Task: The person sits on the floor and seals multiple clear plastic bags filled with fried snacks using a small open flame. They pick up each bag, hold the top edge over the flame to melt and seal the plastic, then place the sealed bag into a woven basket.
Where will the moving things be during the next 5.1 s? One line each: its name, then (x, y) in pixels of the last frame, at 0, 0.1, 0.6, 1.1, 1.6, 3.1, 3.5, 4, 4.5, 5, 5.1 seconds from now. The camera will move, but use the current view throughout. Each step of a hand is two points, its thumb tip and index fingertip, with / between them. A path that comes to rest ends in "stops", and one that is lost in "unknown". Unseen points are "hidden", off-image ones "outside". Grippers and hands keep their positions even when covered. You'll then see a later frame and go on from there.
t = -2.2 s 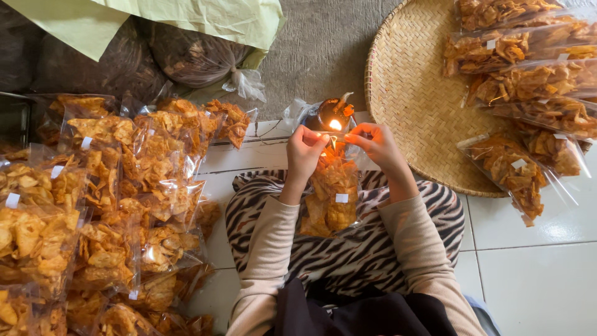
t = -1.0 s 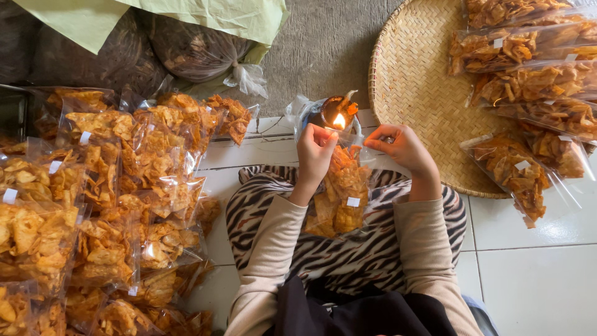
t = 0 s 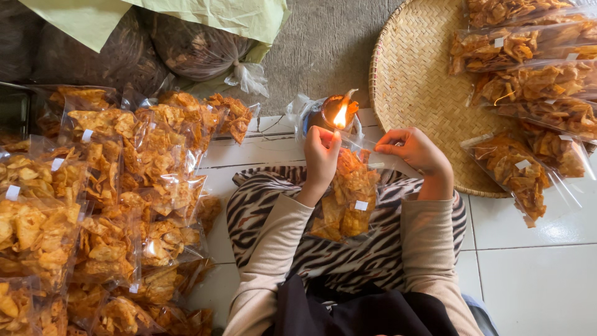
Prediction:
clear plastic bag of fried chips: (347, 196) (347, 196) (347, 199) (349, 205) (349, 208) (347, 196) (348, 196) (352, 207) stops
left hand: (338, 133)/(330, 140) (339, 133)/(330, 140) (340, 135)/(332, 142) (342, 144)/(335, 149) (346, 147)/(339, 151) (337, 133)/(333, 136) (339, 132)/(333, 137) (347, 146)/(339, 150) stops
right hand: (378, 150)/(379, 150) (380, 151)/(380, 151) (381, 155)/(380, 155) (373, 171)/(354, 139) (374, 181)/(352, 144) (363, 144)/(365, 141) (365, 145)/(367, 143) (368, 161)/(353, 138) (365, 171)/(349, 137) stops

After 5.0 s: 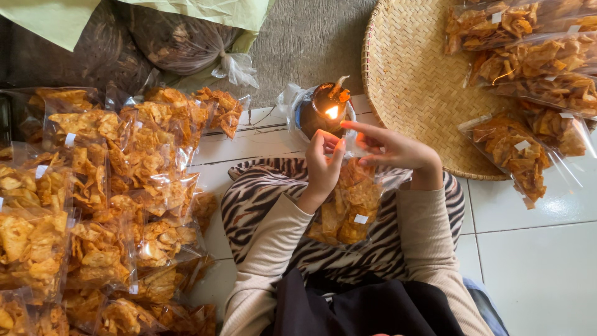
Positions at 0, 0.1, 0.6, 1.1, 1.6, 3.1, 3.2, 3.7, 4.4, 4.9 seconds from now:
clear plastic bag of fried chips: (348, 203) (348, 204) (339, 191) (333, 181) (332, 181) (332, 181) (332, 181) (331, 180) (329, 180) (336, 186)
left hand: (343, 140)/(337, 144) (343, 140)/(336, 144) (336, 138)/(334, 138) (320, 125)/(313, 129) (317, 123)/(310, 128) (307, 125)/(300, 133) (306, 126)/(299, 134) (303, 127)/(295, 138) (296, 132)/(289, 143) (307, 139)/(298, 148)
right hand: (361, 166)/(341, 130) (362, 164)/(343, 132) (351, 139)/(351, 138) (344, 125)/(343, 129) (342, 123)/(342, 128) (342, 122)/(347, 125) (342, 121)/(347, 126) (341, 122)/(352, 129) (341, 123)/(346, 129) (355, 130)/(350, 122)

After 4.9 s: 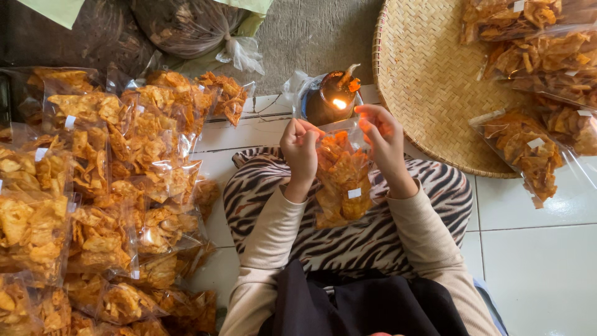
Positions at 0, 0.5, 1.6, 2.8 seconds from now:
clear plastic bag of fried chips: (342, 179) (347, 185) (350, 187) (350, 190)
left hand: (314, 131)/(305, 140) (324, 137)/(316, 145) (330, 139)/(322, 146) (331, 140)/(324, 147)
right hand: (364, 122)/(359, 114) (374, 133)/(362, 119) (377, 126)/(382, 120) (360, 148)/(353, 128)

